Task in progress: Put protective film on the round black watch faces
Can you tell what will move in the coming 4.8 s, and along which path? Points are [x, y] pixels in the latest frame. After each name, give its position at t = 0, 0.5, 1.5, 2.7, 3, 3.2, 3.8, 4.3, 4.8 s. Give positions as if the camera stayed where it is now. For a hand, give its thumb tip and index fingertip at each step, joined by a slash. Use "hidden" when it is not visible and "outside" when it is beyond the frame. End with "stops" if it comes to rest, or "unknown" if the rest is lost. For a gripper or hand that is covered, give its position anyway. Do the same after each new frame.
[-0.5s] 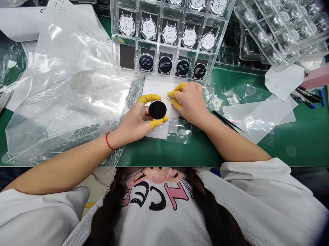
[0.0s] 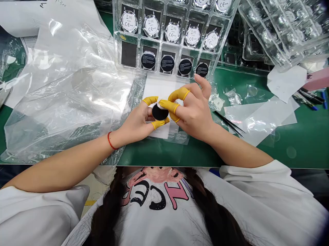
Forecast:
round black-faced watch: [160, 112] [154, 103] [161, 108] stops
small white wiping cloth: [161, 105] [173, 98] hidden hidden hidden hidden hidden [170, 95] [170, 95]
small yellow and white squeegee card: hidden hidden hidden hidden hidden hidden hidden [192, 94] [183, 95]
left hand: [168, 124]/[159, 103] [165, 115]/[154, 94] [168, 122]/[163, 98] [169, 121]/[165, 98] [169, 121]/[164, 99] [169, 121]/[165, 99] [169, 122]/[164, 99] [166, 121]/[163, 99] [166, 120]/[162, 100]
right hand: [164, 106]/[160, 109] [178, 95]/[172, 91] [163, 101]/[169, 106] [163, 103]/[169, 105] [163, 102]/[168, 105] [163, 102]/[167, 105] [164, 102]/[168, 106] [176, 101]/[183, 93] [184, 100]/[181, 95]

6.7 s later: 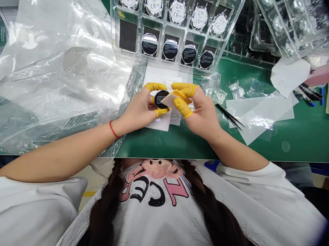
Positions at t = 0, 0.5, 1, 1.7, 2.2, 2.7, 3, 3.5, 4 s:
round black-faced watch: [162, 99] [162, 98] [161, 102] [161, 97] [153, 47] [127, 37] stops
round black-faced watch: [130, 2] [130, 2] [130, 2] [130, 2] [130, 2] outside outside [169, 101] [163, 101]
small yellow and white squeegee card: [173, 99] [162, 105] [167, 93] [200, 79] [196, 89] stops
round protective film with white text: [161, 99] [162, 98] [161, 102] [161, 97] [153, 47] [127, 37] stops
left hand: [168, 113]/[165, 91] [165, 112]/[163, 92] [167, 114]/[163, 91] [171, 112]/[165, 90] [164, 103]/[161, 84] [162, 106]/[167, 92] [163, 102]/[164, 85] [177, 115]/[173, 87] [169, 117]/[169, 86]
right hand: [175, 102]/[172, 97] [166, 109]/[162, 107] [170, 98]/[166, 92] [197, 79]/[196, 71] [152, 47]/[151, 37] outside outside [173, 97]/[168, 91] [177, 82]/[176, 81]

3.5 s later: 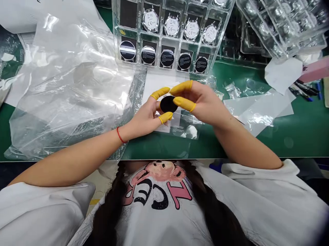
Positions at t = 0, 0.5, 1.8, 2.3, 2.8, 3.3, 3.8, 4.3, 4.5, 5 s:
round black-faced watch: [169, 104] [164, 104] [161, 102] [162, 101] [156, 94] [155, 92] [159, 96] [162, 99] [164, 101] [165, 101]
small white wiping cloth: [171, 90] [171, 90] hidden [167, 91] [160, 105] [179, 82] [177, 84] stops
left hand: [177, 116]/[172, 91] [169, 119]/[168, 91] [173, 117]/[166, 96] [172, 114]/[165, 92] [168, 108]/[157, 85] [166, 105]/[157, 83] [171, 112]/[160, 83] [168, 113]/[164, 90] [170, 115]/[167, 92] [172, 114]/[168, 93]
right hand: [172, 100]/[167, 95] [175, 86]/[174, 86] [160, 113]/[153, 112] [171, 89]/[163, 92] [163, 108]/[157, 107] [182, 82]/[177, 81] [168, 95]/[168, 95] [178, 78]/[185, 85] [168, 91]/[177, 98] [166, 93]/[171, 97]

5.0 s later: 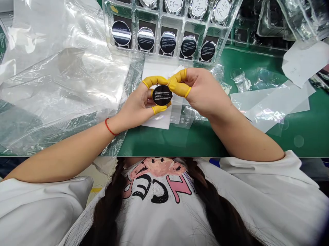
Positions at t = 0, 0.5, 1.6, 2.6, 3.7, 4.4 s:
round black-faced watch: [162, 95] [162, 95] [161, 95] [162, 98] [164, 96] outside
small yellow and white squeegee card: [202, 81] [202, 81] [202, 81] [163, 92] hidden [198, 80]
round protective film with white text: [162, 95] [162, 95] [161, 95] [162, 99] [164, 96] outside
left hand: [171, 109]/[167, 84] [170, 111]/[167, 85] [168, 110]/[164, 85] [168, 110]/[165, 88] [168, 106]/[166, 82] [164, 100]/[164, 84]
right hand: [165, 85]/[170, 89] [165, 86]/[170, 89] [187, 80]/[189, 72] [161, 97]/[160, 94] [176, 80]/[176, 72] outside

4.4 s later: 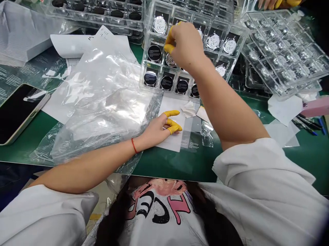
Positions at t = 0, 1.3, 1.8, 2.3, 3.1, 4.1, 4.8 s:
round black-faced watch: [171, 58] hidden hidden [182, 130] [175, 124] [176, 124] [166, 106]
small white wiping cloth: [189, 109] [189, 109] [189, 109] [189, 109] [185, 115] [185, 108] [190, 109]

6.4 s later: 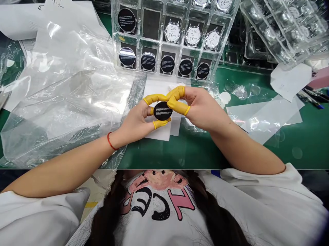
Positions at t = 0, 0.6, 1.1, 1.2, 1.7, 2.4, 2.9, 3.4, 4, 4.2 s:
small yellow and white squeegee card: hidden hidden hidden hidden hidden hidden hidden [197, 96] [165, 103] [169, 96]
right hand: [166, 104]/[169, 106] [167, 105]/[170, 106] [168, 105]/[169, 107] [167, 105]/[169, 107] [167, 104]/[170, 107] [166, 104]/[169, 107] [166, 103]/[168, 106] [192, 102]/[199, 96] [166, 107]/[165, 107] [167, 100]/[165, 99]

